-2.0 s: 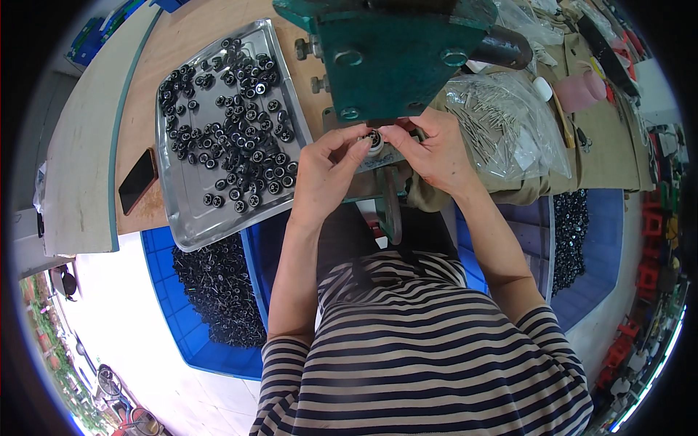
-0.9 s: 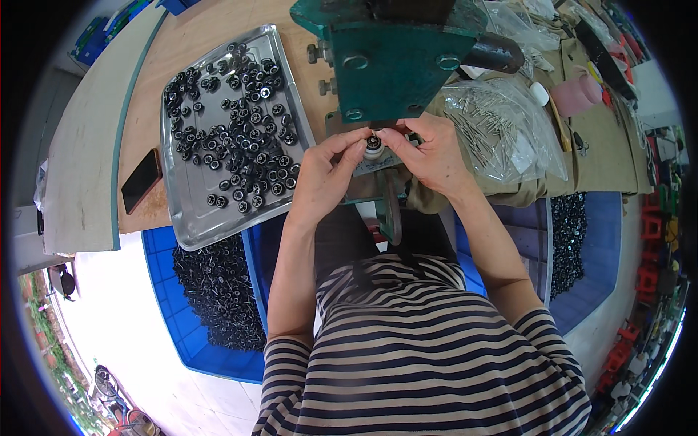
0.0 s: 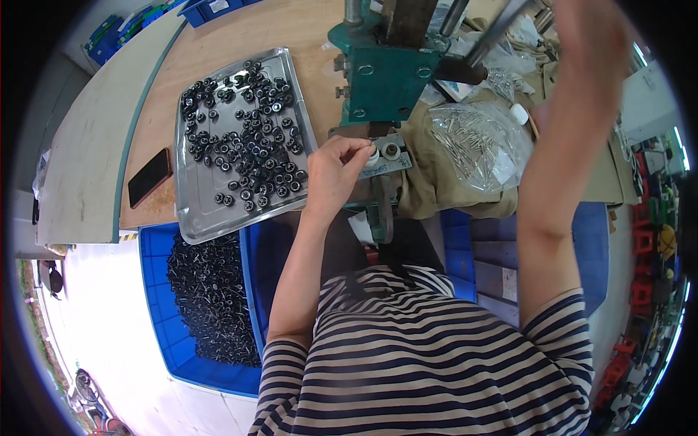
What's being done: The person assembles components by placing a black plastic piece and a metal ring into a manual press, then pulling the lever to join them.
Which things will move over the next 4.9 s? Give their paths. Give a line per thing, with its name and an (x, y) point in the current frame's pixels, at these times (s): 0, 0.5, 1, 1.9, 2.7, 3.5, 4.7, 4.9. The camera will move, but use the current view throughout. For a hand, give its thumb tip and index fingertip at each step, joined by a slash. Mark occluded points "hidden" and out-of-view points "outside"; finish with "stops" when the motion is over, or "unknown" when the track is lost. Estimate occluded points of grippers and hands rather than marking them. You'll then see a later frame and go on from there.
steel press lever with red knob: (499, 28) (523, 162) (466, 13) (467, 70) (467, 70) (467, 70) (529, 141) (516, 154)
black plastic wheel with silver rim: (371, 146) (369, 144) (351, 148) hidden hidden hidden hidden hidden
black plastic wheel with silver rim: (219, 198) (219, 198) (219, 198) (220, 199) (371, 149) stops
thin metal pin: hidden hidden hidden (457, 155) (414, 152) (373, 144) hidden hidden
left hand: (369, 151)/(366, 145) (369, 148)/(364, 143) (349, 157)/(348, 139) (216, 197)/(215, 194) (367, 151)/(364, 143) (364, 164)/(363, 145) (368, 151)/(364, 147) (368, 152)/(365, 148)

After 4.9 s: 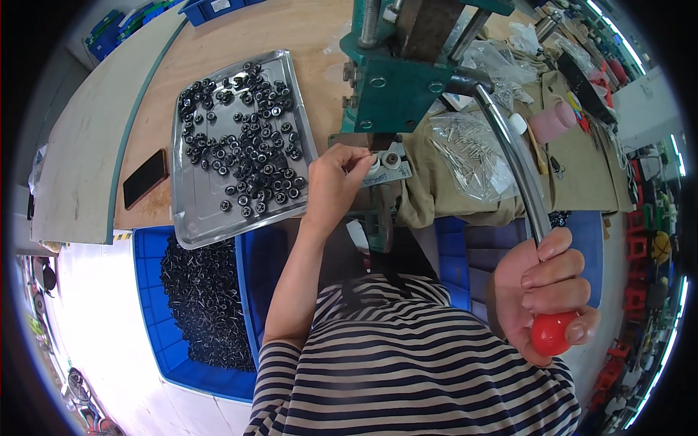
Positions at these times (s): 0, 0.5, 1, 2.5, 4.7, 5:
steel press lever with red knob: (520, 169) (478, 16) (474, 82) (474, 82) (543, 160) (470, 31)
black plastic wheel with silver rim: (373, 158) (368, 155) (185, 261) hidden hidden hidden
black plastic wheel with silver rim: (226, 206) (226, 206) (226, 206) (368, 158) stops
thin metal pin: hidden hidden (461, 160) (438, 143) hidden hidden
left hand: (369, 160)/(365, 155) (363, 156)/(365, 147) (193, 254)/(187, 245) (365, 165)/(362, 154) (369, 160)/(366, 153) (368, 161)/(370, 149)
right hand: (527, 390)/(568, 347) (499, 3)/outside (465, 163)/(466, 158) (439, 156)/(435, 141) (598, 317)/(604, 284) unknown

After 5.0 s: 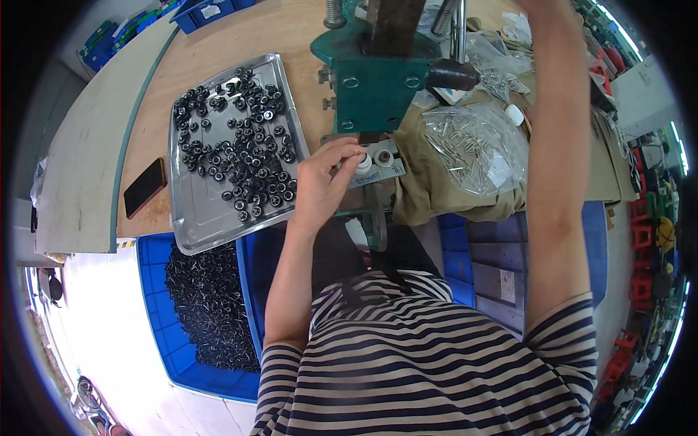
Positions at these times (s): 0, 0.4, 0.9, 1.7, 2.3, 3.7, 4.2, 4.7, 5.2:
steel press lever with red knob: (447, 22) (459, 74) (459, 74) (459, 74) (459, 74) (530, 30) (537, 142) (459, 69) (459, 69)
black plastic wheel with silver rim: (361, 156) (307, 178) hidden hidden hidden hidden hidden hidden hidden
black plastic wheel with silver rim: (256, 211) (256, 211) (256, 211) (363, 157) (362, 158) (364, 156) (365, 158) (296, 187) hidden
thin metal pin: hidden hidden (449, 141) (428, 139) (368, 150) hidden hidden hidden hidden
left hand: (360, 160)/(361, 148) (311, 192)/(303, 169) (237, 230)/(234, 224) (359, 162)/(357, 154) (358, 173)/(354, 154) (361, 159)/(359, 154) (364, 161)/(360, 158) (283, 193)/(286, 184) (216, 252)/(214, 246)

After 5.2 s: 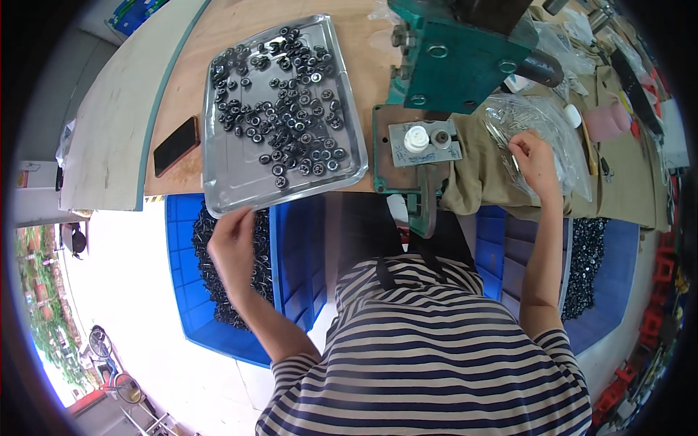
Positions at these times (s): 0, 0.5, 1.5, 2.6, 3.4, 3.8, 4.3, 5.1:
steel press lever with red knob: (543, 68) (543, 68) (543, 68) (543, 68) (533, 44) (616, 169) (617, 168) (540, 67)
black plastic wheel with silver rim: (304, 168) (307, 162) (416, 131) (420, 135) (422, 133) (420, 136) (418, 134) (265, 193)
thin metal pin: (513, 153) (504, 131) (454, 132) (424, 130) hidden hidden hidden hidden
left hand: (248, 218)/(246, 210) (303, 171)/(298, 164) (410, 133)/(402, 125) (412, 152)/(409, 128) (415, 138)/(414, 132) (417, 137)/(413, 131) (415, 137)/(410, 131) (272, 203)/(261, 185)
right hand: (514, 146)/(515, 144) (506, 144)/(500, 123) (458, 149)/(452, 128) (429, 130)/(433, 123) outside unknown

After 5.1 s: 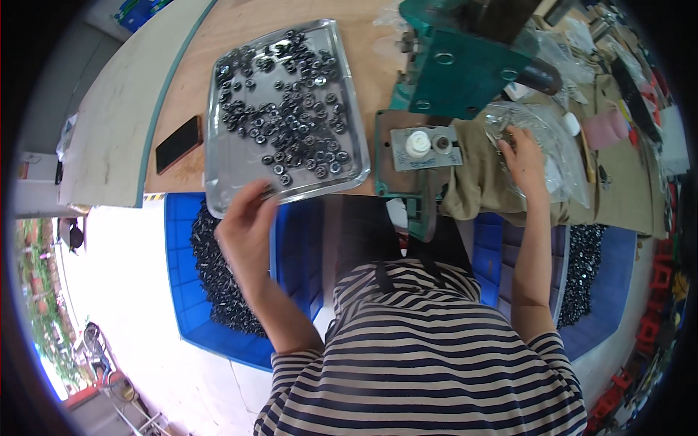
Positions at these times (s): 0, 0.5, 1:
black plastic wheel with silver rim: (286, 180) (288, 177) (425, 140)
thin metal pin: hidden (512, 138) (477, 135)
left hand: (273, 204)/(264, 185) (281, 179)/(281, 173) (416, 142)/(415, 135)
right hand: (505, 140)/(508, 137) (516, 143)/(515, 136) (479, 143)/(477, 125)

